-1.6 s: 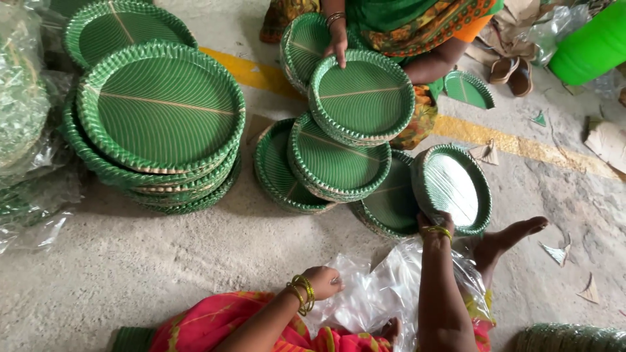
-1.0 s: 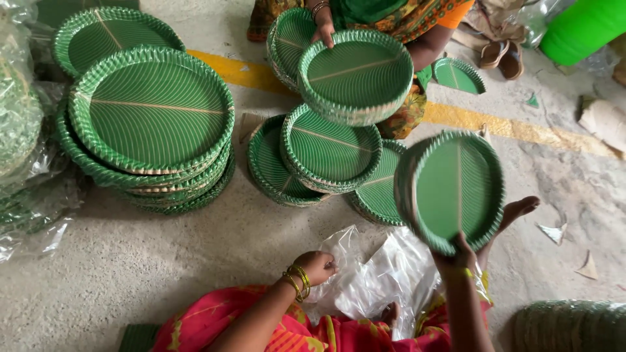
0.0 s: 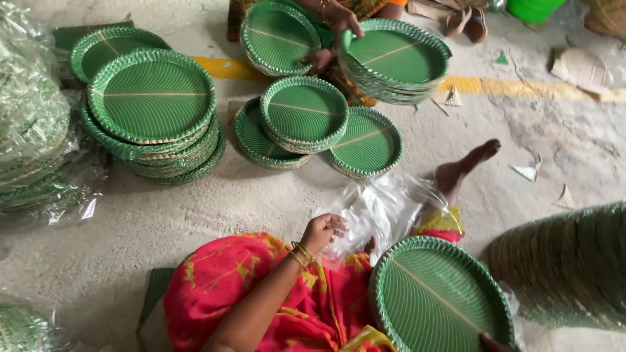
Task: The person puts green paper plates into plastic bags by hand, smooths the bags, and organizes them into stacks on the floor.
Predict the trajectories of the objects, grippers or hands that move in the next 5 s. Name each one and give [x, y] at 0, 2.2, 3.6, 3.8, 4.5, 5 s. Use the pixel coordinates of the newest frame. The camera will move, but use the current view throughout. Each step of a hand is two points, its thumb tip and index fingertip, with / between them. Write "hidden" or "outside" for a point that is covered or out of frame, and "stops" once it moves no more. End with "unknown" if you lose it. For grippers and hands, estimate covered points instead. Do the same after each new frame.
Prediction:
stack of green paper plates: hidden [435, 289] [442, 307] stops
clear plastic bag: [377, 210] [383, 210] [375, 230] [378, 227] [378, 228] [385, 214]
left hand: [335, 231]/[344, 223] [337, 235]/[334, 222] [326, 251]/[330, 250] [330, 254]/[333, 253] [336, 246]/[331, 246] [377, 248]/[375, 243]

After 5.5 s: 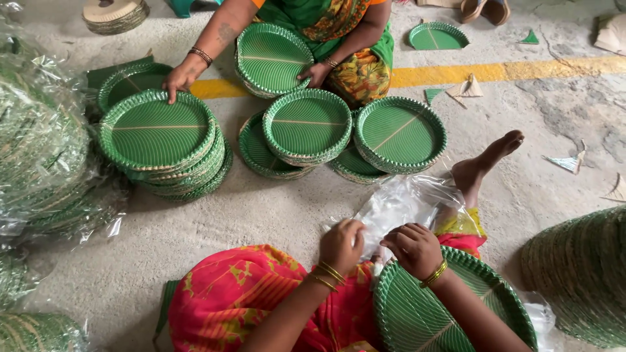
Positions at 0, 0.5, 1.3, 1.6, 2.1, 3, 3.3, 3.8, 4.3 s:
clear plastic bag: [406, 210] [404, 205] [401, 216] [394, 217] [383, 227] [434, 216] [418, 224] [432, 248] [436, 262]
left hand: [360, 230]/[362, 226] [332, 230]/[331, 231] [355, 243]/[349, 244] [365, 256]/[365, 257] [333, 211]/[338, 210] [387, 225]/[378, 227] [379, 209]/[377, 222] [376, 227]/[380, 234] [361, 250]/[364, 256]
right hand: [383, 244]/[388, 241] [421, 213]/[423, 212] [396, 235]/[391, 228] [420, 212]/[422, 212] [423, 225]/[419, 219] [512, 199]/[510, 208] [479, 249]/[476, 245] [500, 254]/[496, 259] [498, 298]/[498, 312]

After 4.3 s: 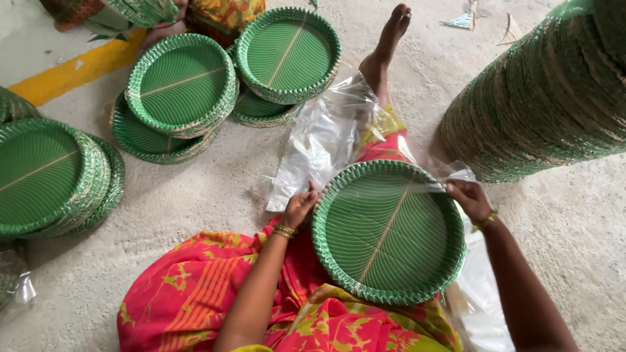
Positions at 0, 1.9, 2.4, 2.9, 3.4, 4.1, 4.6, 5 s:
stack of green paper plates: [388, 232] [401, 213] [296, 172] outside hidden hidden hidden hidden
clear plastic bag: [386, 176] [413, 189] [313, 145] outside hidden hidden hidden hidden
clear plastic bag: hidden hidden hidden hidden hidden [335, 148] [302, 214] [274, 214]
left hand: [315, 195]/[321, 199] [358, 221]/[359, 211] [247, 203]/[247, 188] outside [90, 184]/[94, 182] [250, 201]/[248, 194] [277, 222]/[248, 200] [215, 200]/[217, 191]

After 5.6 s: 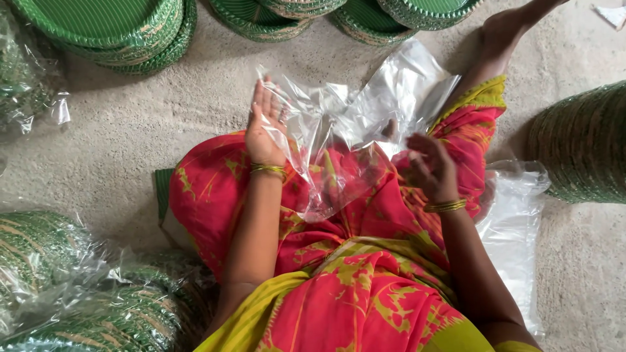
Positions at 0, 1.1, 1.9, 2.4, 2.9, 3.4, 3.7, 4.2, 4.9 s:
stack of green paper plates: [427, 10] [427, 10] [427, 10] [427, 10] [427, 10] [462, 10] [509, 128] [469, 233] [474, 258]
clear plastic bag: [323, 152] [425, 203] [404, 182] [340, 134] [325, 104] [333, 118] [323, 113] [357, 139] [355, 138]
left hand: [252, 102]/[260, 77] [439, 237]/[438, 243] [450, 210]/[439, 194] [269, 77]/[274, 84] [274, 65]/[270, 57] [296, 78]/[297, 84] [300, 79]/[300, 87] [341, 124]/[336, 131] [366, 158]/[366, 151]
right hand: [414, 152]/[421, 131] [498, 208]/[483, 197] [434, 196]/[437, 201] [399, 174]/[399, 182] [472, 54]/[464, 70] [482, 54]/[475, 56] [540, 166]/[544, 152] [536, 248]/[535, 238] [502, 218]/[551, 187]

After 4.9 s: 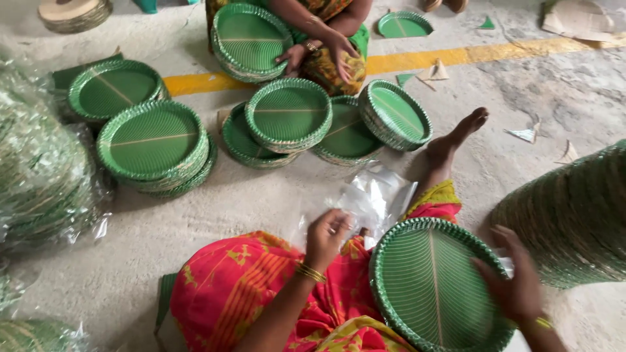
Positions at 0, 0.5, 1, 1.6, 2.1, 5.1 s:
stack of green paper plates: [442, 286] [458, 281] [458, 281] [458, 281] [458, 281] [383, 211]
clear plastic bag: [342, 210] [378, 190] [431, 203] [427, 212] [439, 233] [392, 195]
left hand: [349, 219]/[348, 215] [343, 223]/[352, 210] [368, 233]/[372, 221] [377, 212]/[374, 221] [383, 245]/[366, 251] [315, 239]/[315, 221]
right hand: [471, 263]/[495, 231] [433, 184]/[430, 184] [499, 225]/[499, 219] [479, 243]/[477, 237] [504, 264]/[499, 263] unknown

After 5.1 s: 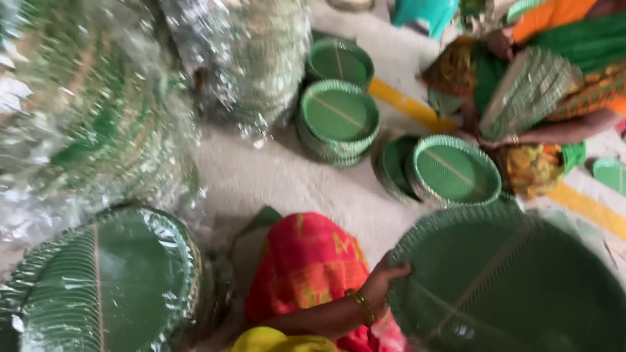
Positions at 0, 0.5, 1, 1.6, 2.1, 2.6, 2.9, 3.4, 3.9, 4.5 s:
stack of green paper plates: [509, 288] outside hidden hidden hidden hidden hidden hidden hidden hidden
clear plastic bag: [514, 284] outside hidden hidden hidden hidden hidden hidden hidden hidden
clear plastic bag: hidden hidden hidden hidden [442, 255] [440, 268] [382, 253] [388, 269] [415, 281] [413, 286]
left hand: [409, 263]/[412, 249] outside outside [307, 52]/outside [371, 288]/[385, 263] [389, 267]/[387, 255] [413, 242]/[417, 245] [384, 239]/[391, 231] [396, 241]/[406, 218] [381, 250]/[394, 237]

